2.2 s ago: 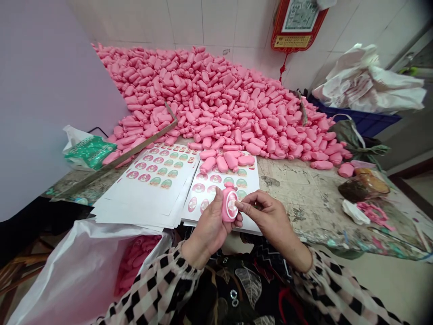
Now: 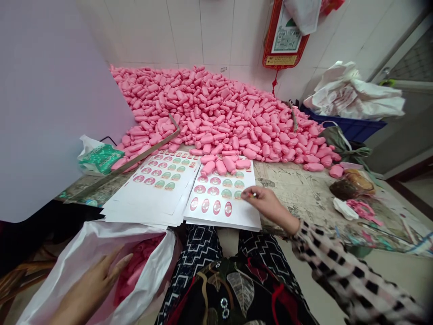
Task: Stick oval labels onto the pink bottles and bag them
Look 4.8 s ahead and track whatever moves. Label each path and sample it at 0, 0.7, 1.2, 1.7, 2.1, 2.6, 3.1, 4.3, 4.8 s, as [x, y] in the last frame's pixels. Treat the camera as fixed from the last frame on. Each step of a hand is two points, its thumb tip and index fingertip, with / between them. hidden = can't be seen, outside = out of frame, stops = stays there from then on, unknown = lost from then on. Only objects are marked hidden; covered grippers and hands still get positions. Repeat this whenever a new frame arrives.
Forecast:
pink bottle: [243, 163] [246, 163] [215, 197] [225, 222] [226, 227] [226, 226] [227, 228] [211, 192] [211, 193]
pink oval label: [228, 209] [228, 209] [228, 209] [228, 209] [228, 209] [228, 209] [228, 209] [217, 197] [216, 198]
small label-peeling blade: [248, 194] [241, 192] [236, 190] [235, 203] [235, 205] [235, 207] hidden hidden hidden
left hand: [124, 254]/[129, 251] [209, 203]/[214, 202] [224, 196]/[220, 193] [222, 232]/[232, 218] [222, 235]/[234, 219] [224, 234]/[234, 219] [225, 237]/[237, 215] [205, 181]/[220, 188] [207, 183]/[221, 192]
right hand: [243, 196]/[242, 198] [246, 168]/[251, 168] [233, 199]/[231, 194] [238, 203]/[239, 204] [237, 205]/[238, 207] [238, 205]/[238, 206] [235, 207]/[238, 211] [223, 193]/[227, 197] [221, 193]/[225, 197]

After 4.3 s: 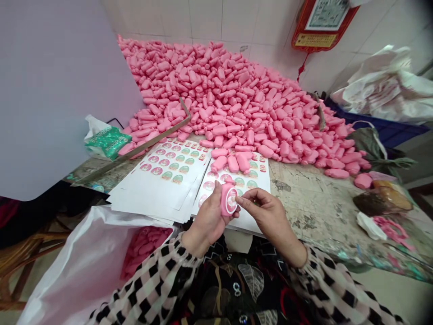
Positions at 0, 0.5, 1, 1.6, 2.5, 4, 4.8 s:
pink bottle: [228, 200] [229, 201] [221, 208] hidden hidden hidden hidden
pink bottle: [243, 162] [243, 162] [243, 162] [241, 161] [225, 228] [230, 235] [211, 208]
pink oval label: [231, 201] [230, 202] [224, 207] hidden hidden hidden hidden
left hand: [219, 182]/[235, 190] [221, 184]/[236, 195] [235, 211]/[230, 200] unknown
right hand: [239, 198]/[243, 203] [237, 198]/[240, 202] [228, 207]/[234, 199] [242, 166]/[247, 163] [238, 203]/[237, 202] [231, 204]/[235, 209] [238, 201]/[241, 204]

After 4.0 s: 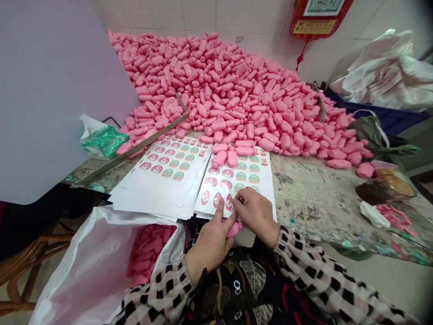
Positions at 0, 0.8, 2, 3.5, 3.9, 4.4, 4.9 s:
pink bottle: [235, 229] [212, 205] [224, 210] [155, 235] hidden hidden hidden
pink bottle: [232, 158] [232, 158] [232, 158] [232, 158] [232, 154] [208, 203] [218, 225]
pink oval label: [229, 202] [233, 196] [229, 208] [157, 237] hidden hidden hidden
small label-peeling blade: hidden hidden hidden [235, 172] [232, 178] [229, 186] [225, 195]
left hand: [225, 239]/[238, 208] [220, 196]/[217, 190] [223, 198]/[227, 191] [164, 237]/[155, 212] [161, 238]/[160, 218] [211, 192]/[214, 188] [218, 229]/[223, 210]
right hand: [234, 198]/[238, 203] [241, 195]/[244, 197] [236, 206]/[239, 209] [230, 174]/[232, 174] [233, 164]/[236, 158] [220, 203]/[216, 199] [228, 195]/[229, 195]

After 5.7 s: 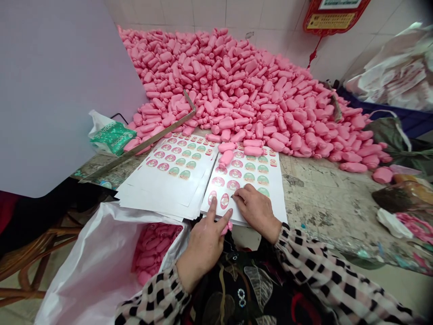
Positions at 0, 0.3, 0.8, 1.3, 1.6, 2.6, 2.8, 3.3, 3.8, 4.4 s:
pink bottle: [226, 228] [226, 229] [231, 226] [228, 228] [210, 220] [219, 220] [217, 218] hidden hidden hidden
pink bottle: [227, 157] [227, 157] [227, 157] [227, 157] [227, 157] [227, 157] [227, 157] [227, 157] [221, 175] [208, 220]
pink oval label: [225, 200] [225, 200] [225, 200] [227, 196] [241, 187] [222, 220] [220, 217] hidden hidden hidden
small label-peeling blade: [233, 196] [232, 199] [235, 197] [239, 195] hidden hidden hidden [234, 172] [230, 180] [225, 191]
left hand: [217, 232]/[232, 212] [218, 231]/[232, 212] [222, 229]/[234, 209] [219, 230]/[233, 209] [220, 218]/[221, 201] [216, 200]/[230, 200] [232, 218]/[224, 201] unknown
right hand: [236, 196]/[237, 198] [235, 198]/[236, 202] [232, 200]/[234, 204] [233, 194]/[237, 199] [247, 189]/[252, 192] [230, 217]/[235, 220] [232, 218]/[234, 221] [239, 173]/[233, 170] [220, 173]/[221, 163] [227, 192]/[225, 191]

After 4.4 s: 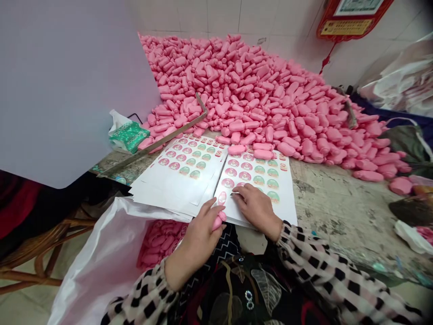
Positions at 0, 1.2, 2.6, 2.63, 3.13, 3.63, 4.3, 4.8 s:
pink bottle: [218, 220] [228, 223] [227, 207] [227, 207] [229, 210] [230, 224] hidden hidden
pink bottle: [264, 154] [264, 154] [264, 154] [264, 154] [264, 154] [264, 154] [262, 152] [260, 180]
pink oval label: [222, 198] [222, 198] [229, 209] [229, 209] [231, 214] [232, 226] hidden hidden
small label-peeling blade: [234, 192] hidden hidden hidden hidden hidden hidden [275, 186]
left hand: [221, 224]/[225, 208] [220, 226]/[230, 205] [217, 182]/[235, 185] [217, 183]/[235, 185] [225, 187]/[237, 188] [229, 201]/[236, 201] unknown
right hand: [237, 193]/[234, 193] [231, 199]/[230, 203] [238, 206]/[242, 209] [238, 207]/[242, 210] [237, 211]/[242, 212] [239, 210]/[239, 208] [268, 159]/[267, 152] [275, 185]/[266, 175]

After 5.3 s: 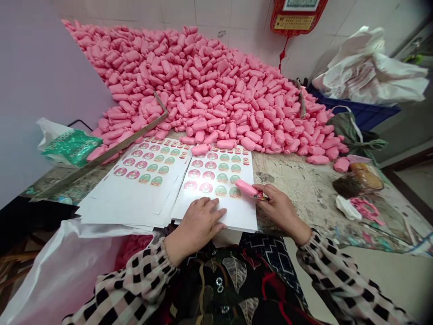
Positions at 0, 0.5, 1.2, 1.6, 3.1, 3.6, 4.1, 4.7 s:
pink bottle: [247, 189] [266, 184] [259, 178] [259, 178] [259, 178] [259, 178] [262, 183] [224, 234]
white sticker sheet: [215, 187] [212, 183] [208, 179] [205, 187] [142, 183] [143, 180] stops
small label-peeling blade: [261, 197] [270, 194] [242, 210] [217, 170] [244, 166] [263, 178] [271, 190] [246, 233]
left hand: [224, 225]/[227, 211] [214, 220]/[222, 211] [201, 216]/[199, 215] [185, 197]/[186, 192] [118, 197]/[117, 188] unknown
right hand: [260, 199]/[252, 187] [272, 195]/[272, 185] [244, 209]/[236, 209] [211, 175]/[208, 173] [244, 166]/[239, 154] [262, 178]/[258, 165] [267, 189]/[267, 181] [248, 231]/[227, 214]

